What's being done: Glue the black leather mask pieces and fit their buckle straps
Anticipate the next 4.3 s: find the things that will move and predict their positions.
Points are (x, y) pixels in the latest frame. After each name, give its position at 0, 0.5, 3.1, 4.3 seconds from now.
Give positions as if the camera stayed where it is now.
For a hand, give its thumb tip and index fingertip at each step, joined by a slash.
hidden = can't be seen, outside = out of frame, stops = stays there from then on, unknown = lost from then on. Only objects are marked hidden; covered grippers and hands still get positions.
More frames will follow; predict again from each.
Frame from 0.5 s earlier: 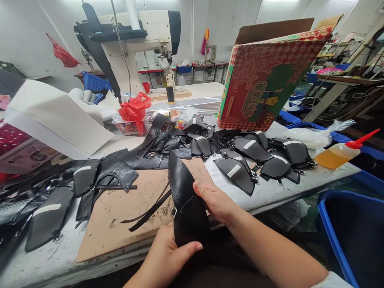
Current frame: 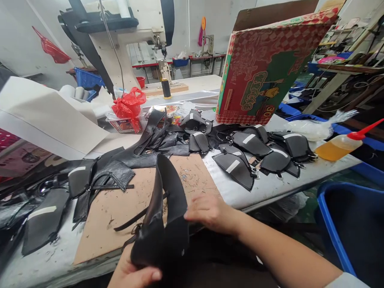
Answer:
assembled black leather piece with straps and buckles: (165, 220) (167, 235) hidden hidden
small black leather panel with metal buckles: (235, 170) (235, 170) (221, 171) (204, 186)
left hand: (164, 262)/(165, 242) outside/(169, 280) (208, 187)/(197, 176) (198, 171)/(198, 161)
right hand: (193, 217)/(187, 223) (187, 229)/(181, 230) (222, 181)/(224, 179) (220, 178)/(214, 181)

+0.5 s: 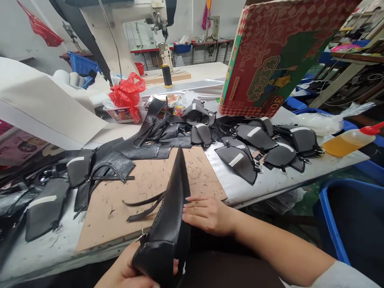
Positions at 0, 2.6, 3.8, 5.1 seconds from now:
small black leather panel with metal buckles: (237, 163) (223, 164) (205, 179) hidden
left hand: outside/(170, 272) (210, 181)/(198, 169) (200, 164)/(199, 154) (121, 196)/(134, 197)
right hand: (188, 222)/(182, 222) (225, 175)/(226, 173) (223, 172)/(216, 175) unknown

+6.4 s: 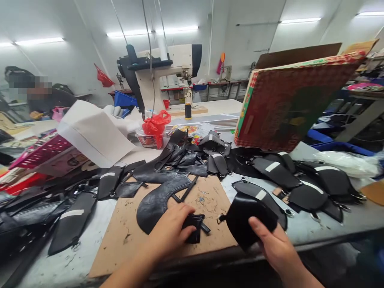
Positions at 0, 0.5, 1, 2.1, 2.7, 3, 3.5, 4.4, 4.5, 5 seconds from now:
small black leather panel with metal buckles: (249, 220) (234, 213) (235, 211) (235, 209) (236, 207) (236, 209) (233, 208) stops
curved black leather piece with thin straps: (156, 202) (164, 213) (164, 215) (165, 216) (166, 215) (165, 216) (164, 216) (165, 216) stops
left hand: (190, 227)/(195, 214) (213, 221)/(216, 213) (212, 214)/(214, 212) (213, 216)/(210, 211) (213, 215)/(214, 201) (210, 213)/(215, 202) (212, 213)/(214, 206) (214, 214)/(212, 209) (215, 215)/(212, 209) (222, 206)/(219, 214)
right hand: (247, 219)/(241, 201) (234, 212)/(223, 198) (226, 213)/(224, 199) (226, 210)/(226, 197) (224, 207)/(223, 197) (227, 210)/(226, 197) (224, 208)/(223, 195) stops

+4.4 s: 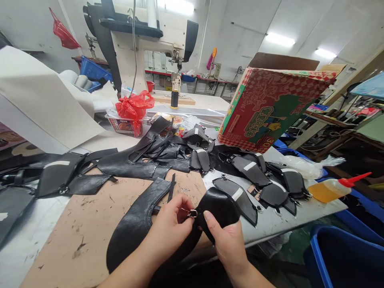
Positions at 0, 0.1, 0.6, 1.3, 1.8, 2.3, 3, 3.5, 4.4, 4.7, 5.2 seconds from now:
small black leather panel with metal buckles: (217, 210) (217, 209) (218, 209) (214, 200) (210, 197) (207, 195) (207, 239) outside outside outside outside
curved black leather piece with thin straps: (135, 219) (135, 219) (140, 218) (143, 214) (143, 210) (143, 209) (135, 218) (123, 223) (151, 234) (147, 269) (155, 271)
left hand: (195, 218)/(193, 212) (196, 220)/(194, 212) (205, 210)/(201, 218) (203, 202)/(197, 207) (200, 194)/(193, 200) (201, 194)/(191, 199) (196, 240)/(188, 244) outside outside outside outside
right hand: (205, 209)/(205, 197) (205, 209)/(205, 198) (205, 211)/(205, 198) (203, 205)/(202, 195) (203, 212)/(202, 204) (197, 219)/(198, 215) outside/(193, 268) (171, 238)/(166, 230) (177, 253)/(174, 256) (174, 277)/(160, 286) (187, 280)/outside

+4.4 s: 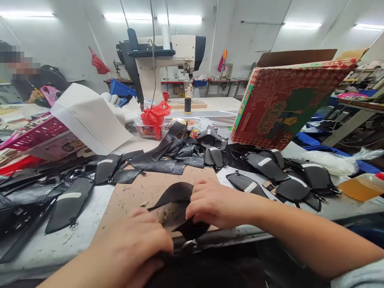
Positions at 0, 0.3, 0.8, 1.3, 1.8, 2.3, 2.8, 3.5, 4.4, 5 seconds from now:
small black leather panel with metal buckles: (183, 252) (190, 254) (205, 264) (211, 267) (208, 268) (213, 265) (215, 267) (216, 270) (216, 273) (188, 227)
curved black leather piece with thin straps: (175, 202) (174, 220) (179, 223) (182, 222) (184, 222) (188, 222) (191, 224) (192, 226) (196, 225) (177, 187)
left hand: (160, 262)/(173, 267) (166, 252)/(169, 255) (186, 257)/(184, 268) (190, 251)/(191, 262) (188, 252)/(191, 253) (191, 248)/(194, 252) (191, 248)/(191, 255) (193, 250)/(193, 256) (196, 249)/(202, 258) (175, 227)/(175, 229)
right hand: (195, 218)/(192, 220) (192, 228)/(183, 232) (202, 231)/(188, 235) (206, 242)/(196, 253) (202, 248)/(203, 250) (207, 236)/(196, 234) (208, 237)/(204, 243) (208, 241)/(209, 248) (210, 245)/(211, 252) (192, 227)/(194, 220)

